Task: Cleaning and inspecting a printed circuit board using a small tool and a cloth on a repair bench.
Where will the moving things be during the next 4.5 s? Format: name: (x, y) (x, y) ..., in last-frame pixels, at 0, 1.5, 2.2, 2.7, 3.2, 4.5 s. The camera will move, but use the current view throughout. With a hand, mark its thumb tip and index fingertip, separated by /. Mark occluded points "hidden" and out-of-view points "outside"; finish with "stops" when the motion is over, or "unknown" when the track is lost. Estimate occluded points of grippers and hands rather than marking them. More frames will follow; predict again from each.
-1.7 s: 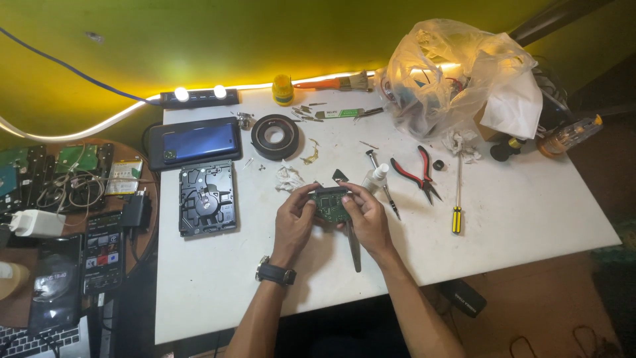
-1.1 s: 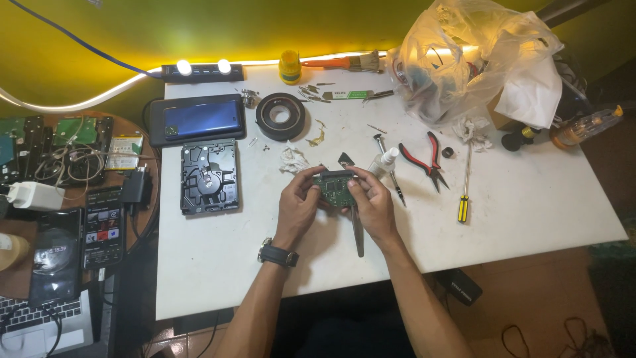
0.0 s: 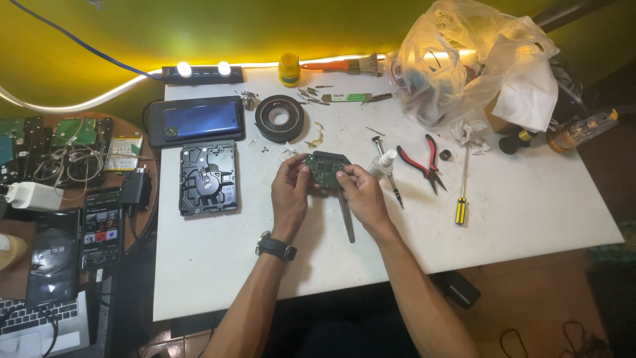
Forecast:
green printed circuit board: (326, 171) (315, 161) (337, 187) (356, 234) (374, 197) (268, 198)
crumpled white cloth: (288, 156) (288, 156) (291, 158) (257, 156) stops
flat metal tweezers: (347, 216) (347, 216) (347, 216) (347, 216) (362, 185) (381, 189)
left hand: (305, 168)/(304, 155) (302, 163)/(315, 173) (303, 179)/(302, 164) (299, 174)/(308, 165) (338, 177)/(345, 167) (209, 166)/(190, 152)
right hand: (338, 174)/(334, 171) (314, 183)/(326, 157) (349, 185)/(347, 167) (343, 212)/(356, 205) (369, 191)/(373, 191) (244, 171)/(249, 155)

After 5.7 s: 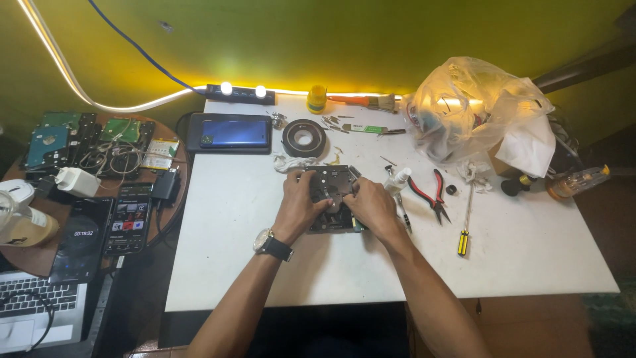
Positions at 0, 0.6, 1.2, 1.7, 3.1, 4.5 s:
green printed circuit board: (355, 189) (344, 182) (328, 171) stops
left hand: (329, 201)/(311, 173) (335, 182)/(328, 173) (315, 165)/(314, 154) (309, 169)/(309, 157) (312, 171)/(312, 160) (313, 173)/(312, 162)
right hand: (354, 197)/(358, 188) (355, 162)/(353, 166) (344, 172)/(346, 156) (343, 171)/(341, 156) (344, 177)/(341, 164) (341, 175)/(340, 166)

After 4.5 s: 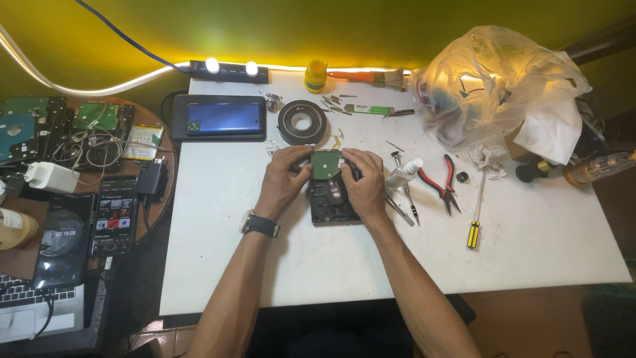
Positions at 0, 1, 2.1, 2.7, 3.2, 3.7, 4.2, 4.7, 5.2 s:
left hand: (313, 164)/(312, 151) (309, 164)/(311, 151) (318, 169)/(313, 150) (318, 169)/(316, 154) (318, 170)/(317, 156) (321, 170)/(315, 152) stops

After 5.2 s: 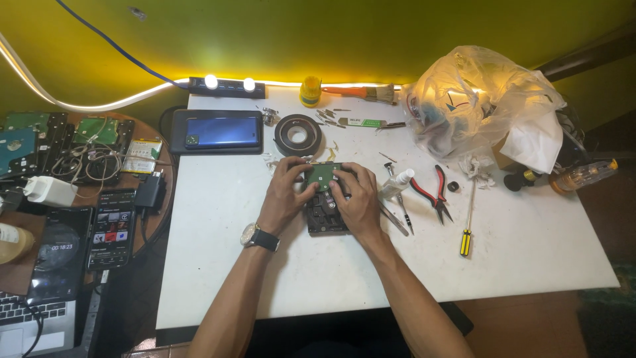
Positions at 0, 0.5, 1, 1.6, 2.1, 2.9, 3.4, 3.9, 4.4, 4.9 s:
crumpled white cloth: (269, 162) (269, 162) (269, 162) (269, 162) (293, 180) (235, 189) stops
silver precision screwdriver: (400, 199) (400, 199) (400, 199) (400, 199) (400, 199) (400, 199) (400, 199) (400, 199) (410, 187) (425, 185)
left hand: (319, 183)/(310, 168) (319, 183)/(311, 169) (318, 183)/(311, 171) (321, 195)/(312, 177) (285, 186)/(285, 186) (278, 171)/(279, 167) (286, 166)/(285, 170) (377, 192)/(374, 188) (381, 198)/(381, 192) (376, 202)/(377, 196)
right hand: (333, 181)/(336, 173) (346, 178)/(342, 169) (362, 199)/(354, 188) (349, 212)/(349, 205) (347, 209)/(347, 202) (343, 190)/(339, 180) (388, 215)/(385, 206) (402, 206)/(408, 191) (399, 206)/(405, 192) (419, 202)/(425, 188)

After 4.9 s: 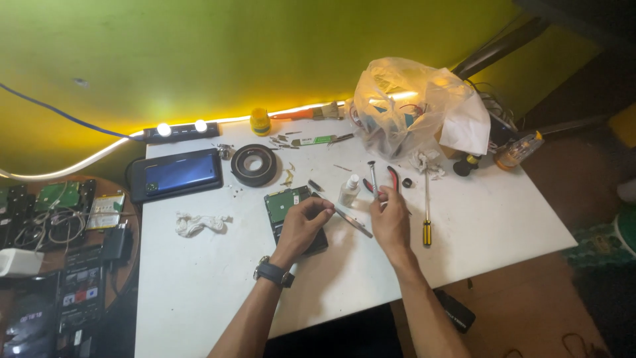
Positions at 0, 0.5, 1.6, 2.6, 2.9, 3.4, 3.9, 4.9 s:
silver precision screwdriver: (376, 186) (379, 172) (327, 187) (311, 180) (299, 173) (294, 174) stops
left hand: (332, 210)/(333, 204) (333, 219)/(328, 211) (313, 215)/(306, 206) (289, 216)/(268, 198) (280, 213)/(281, 205) stops
right hand: (378, 202)/(382, 189) (372, 179)/(409, 147) (329, 197)/(370, 155) (315, 189)/(342, 152) (305, 184)/(323, 146) (303, 185)/(318, 147) stops

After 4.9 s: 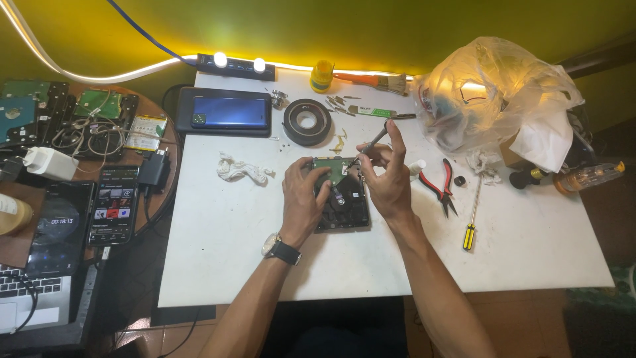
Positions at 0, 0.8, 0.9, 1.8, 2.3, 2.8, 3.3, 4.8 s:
silver precision screwdriver: (370, 145) (366, 147) (367, 147) (347, 151) (344, 157) (349, 151) (348, 146) (370, 140)
right hand: (364, 158)/(393, 121) (360, 160)/(387, 128) (361, 159)/(389, 126) (350, 170)/(350, 132) (348, 169)/(347, 137) (351, 164)/(357, 137) (347, 163)/(348, 131) (372, 133)/(397, 110)

